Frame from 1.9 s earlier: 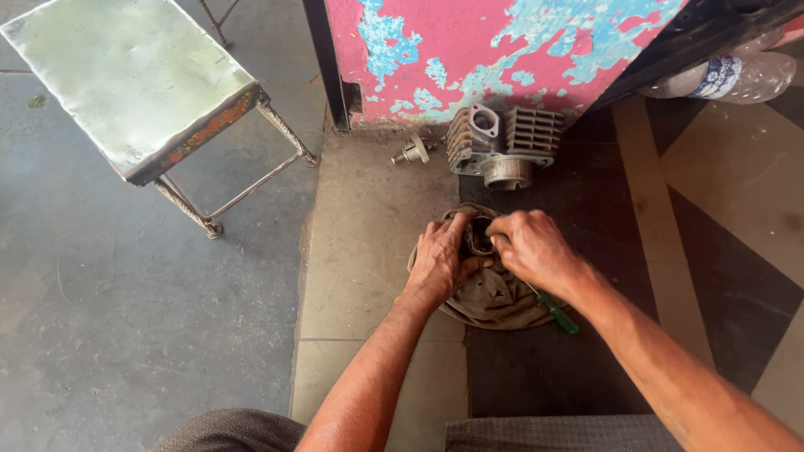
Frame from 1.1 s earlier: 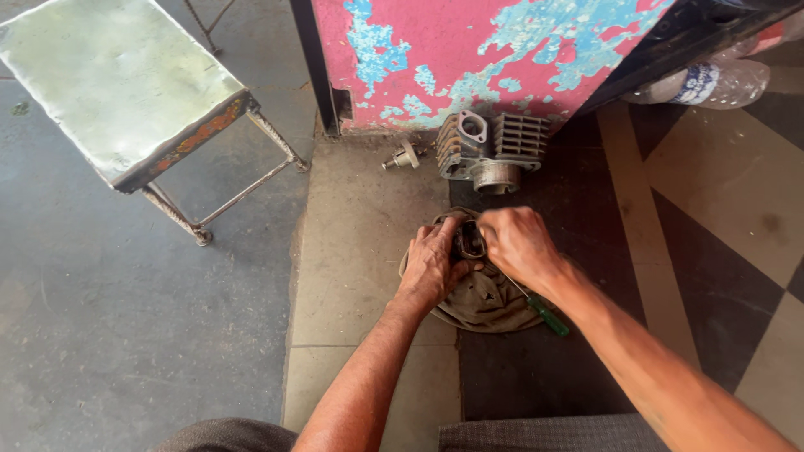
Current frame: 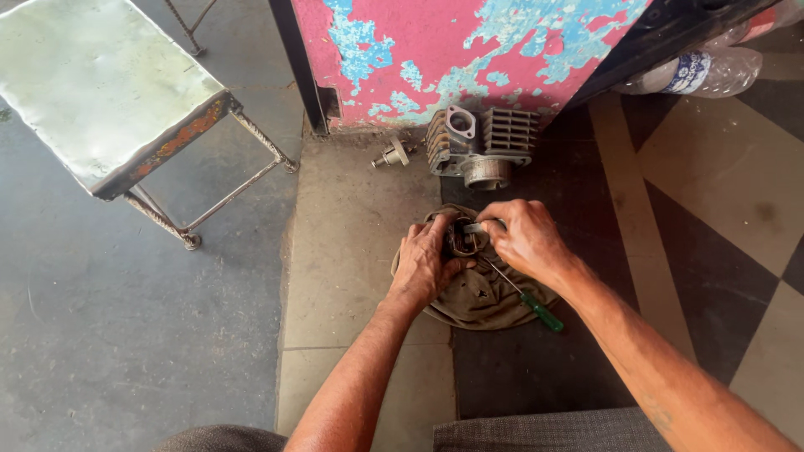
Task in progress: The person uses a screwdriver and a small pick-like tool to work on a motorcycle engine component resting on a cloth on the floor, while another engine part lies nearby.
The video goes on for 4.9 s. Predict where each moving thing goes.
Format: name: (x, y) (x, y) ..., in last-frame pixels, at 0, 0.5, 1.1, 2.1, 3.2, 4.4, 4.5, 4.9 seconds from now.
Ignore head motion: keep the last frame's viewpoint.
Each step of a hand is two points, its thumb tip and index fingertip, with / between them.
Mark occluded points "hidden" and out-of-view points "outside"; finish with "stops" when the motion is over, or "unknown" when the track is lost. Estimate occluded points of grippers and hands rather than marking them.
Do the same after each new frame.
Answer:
right hand: (490, 224)/(485, 220) (490, 229)/(485, 221) (488, 229)/(480, 219) (492, 223)/(482, 217) (491, 216)/(472, 214) (490, 222)/(485, 221) (490, 221)/(485, 221) (481, 223)/(468, 220)

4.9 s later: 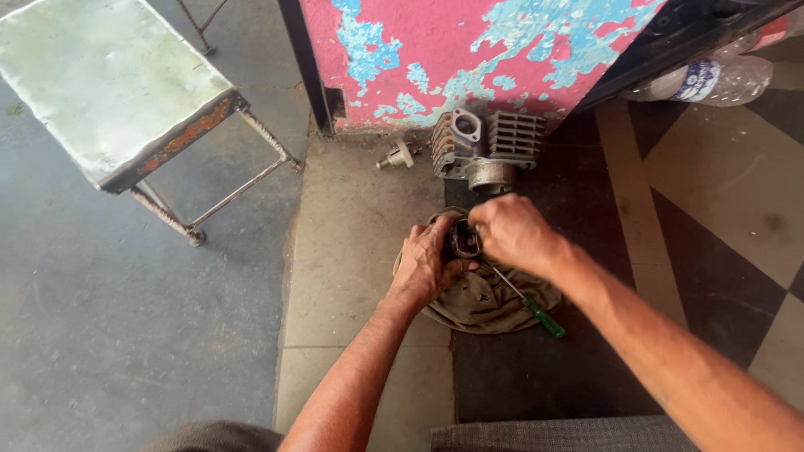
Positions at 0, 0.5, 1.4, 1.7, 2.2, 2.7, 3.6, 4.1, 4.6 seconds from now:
small flat metal scraper blade: (474, 229) (471, 234) (475, 236) (478, 243) (472, 243) (472, 243) (472, 242) (477, 250) (473, 243)
right hand: (482, 227)/(469, 223) (481, 231)/(473, 231) (494, 240)/(483, 244) (487, 242)/(480, 237) (489, 244)/(480, 249) (487, 239)/(477, 242) (489, 242)/(480, 240) (481, 249)/(471, 244) (487, 241)/(478, 239)

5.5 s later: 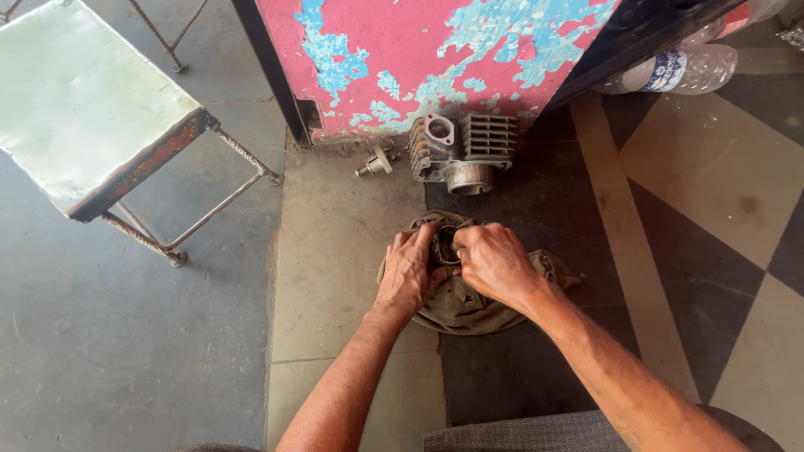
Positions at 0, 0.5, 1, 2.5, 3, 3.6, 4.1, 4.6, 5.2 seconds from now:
right hand: (468, 248)/(464, 246) (474, 249)/(464, 251) (464, 244)/(457, 238) (458, 248)/(453, 243) (459, 242)/(452, 238) (464, 238)/(459, 230) (455, 242)/(450, 234) (454, 245)/(449, 237) (453, 248)/(448, 245)

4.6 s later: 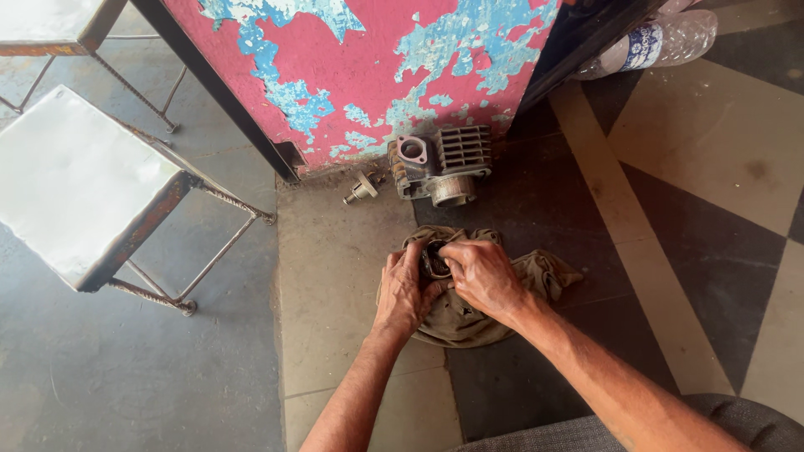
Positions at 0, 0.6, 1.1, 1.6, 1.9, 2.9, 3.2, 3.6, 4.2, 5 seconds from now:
small flat metal scraper blade: (445, 261) (444, 262) (441, 258) (444, 264) (450, 251) (442, 266) (462, 247) (456, 255) (441, 261) (444, 266)
right hand: (448, 261)/(442, 253) (447, 263)/(443, 261) (450, 257)/(442, 254) (454, 263)/(440, 262) (456, 250)/(450, 245) (454, 268)/(447, 257) (467, 251)/(465, 246) (462, 258)/(458, 247) (446, 266)/(441, 255) (452, 271)/(444, 266)

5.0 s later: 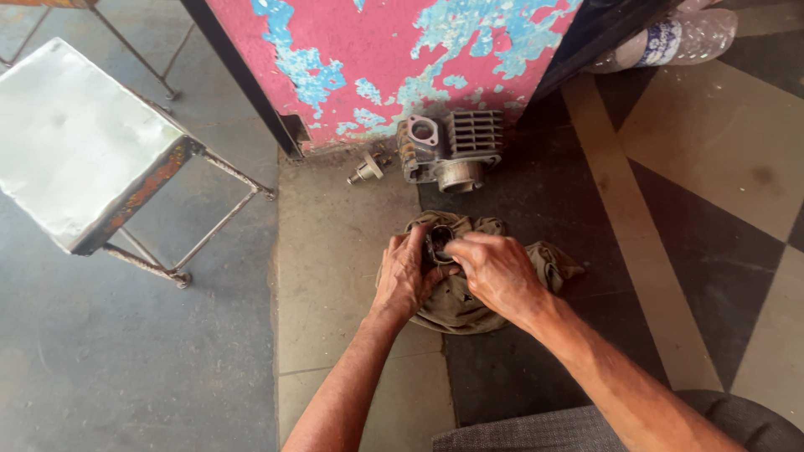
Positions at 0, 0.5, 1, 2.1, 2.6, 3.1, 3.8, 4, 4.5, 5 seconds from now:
small flat metal scraper blade: (450, 251) (444, 240) hidden (446, 250) (444, 253) (448, 263) (444, 251) (446, 250) (444, 247) (458, 234)
left hand: (456, 271)/(434, 227) (446, 273)/(435, 224) (434, 268)/(431, 225) (444, 274)/(434, 227) (443, 274)/(433, 227) (442, 275)/(434, 226) (442, 273)/(433, 224) (445, 274)/(434, 229) (445, 274)/(434, 227) (457, 274)/(435, 226)
right hand: (458, 256)/(450, 251) (451, 239)/(447, 234) (444, 244)/(438, 246) (444, 254)/(440, 241) (446, 263)/(441, 245) (447, 266)/(442, 250) (449, 260)/(445, 244) (453, 260)/(445, 246) (452, 252)/(445, 239) (467, 234)/(464, 229)

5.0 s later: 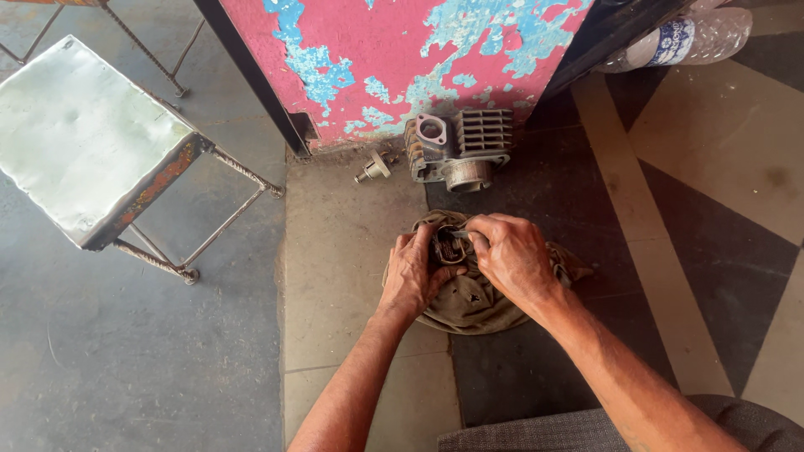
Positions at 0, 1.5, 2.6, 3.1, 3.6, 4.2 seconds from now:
small flat metal scraper blade: (464, 234) (464, 226) (462, 224) (471, 218) (474, 224) (473, 258)
right hand: (473, 234)/(470, 229) (474, 225)/(470, 221) (472, 222)/(464, 216) (477, 216)/(468, 214) (477, 223)/(471, 221) (483, 253)/(475, 254)

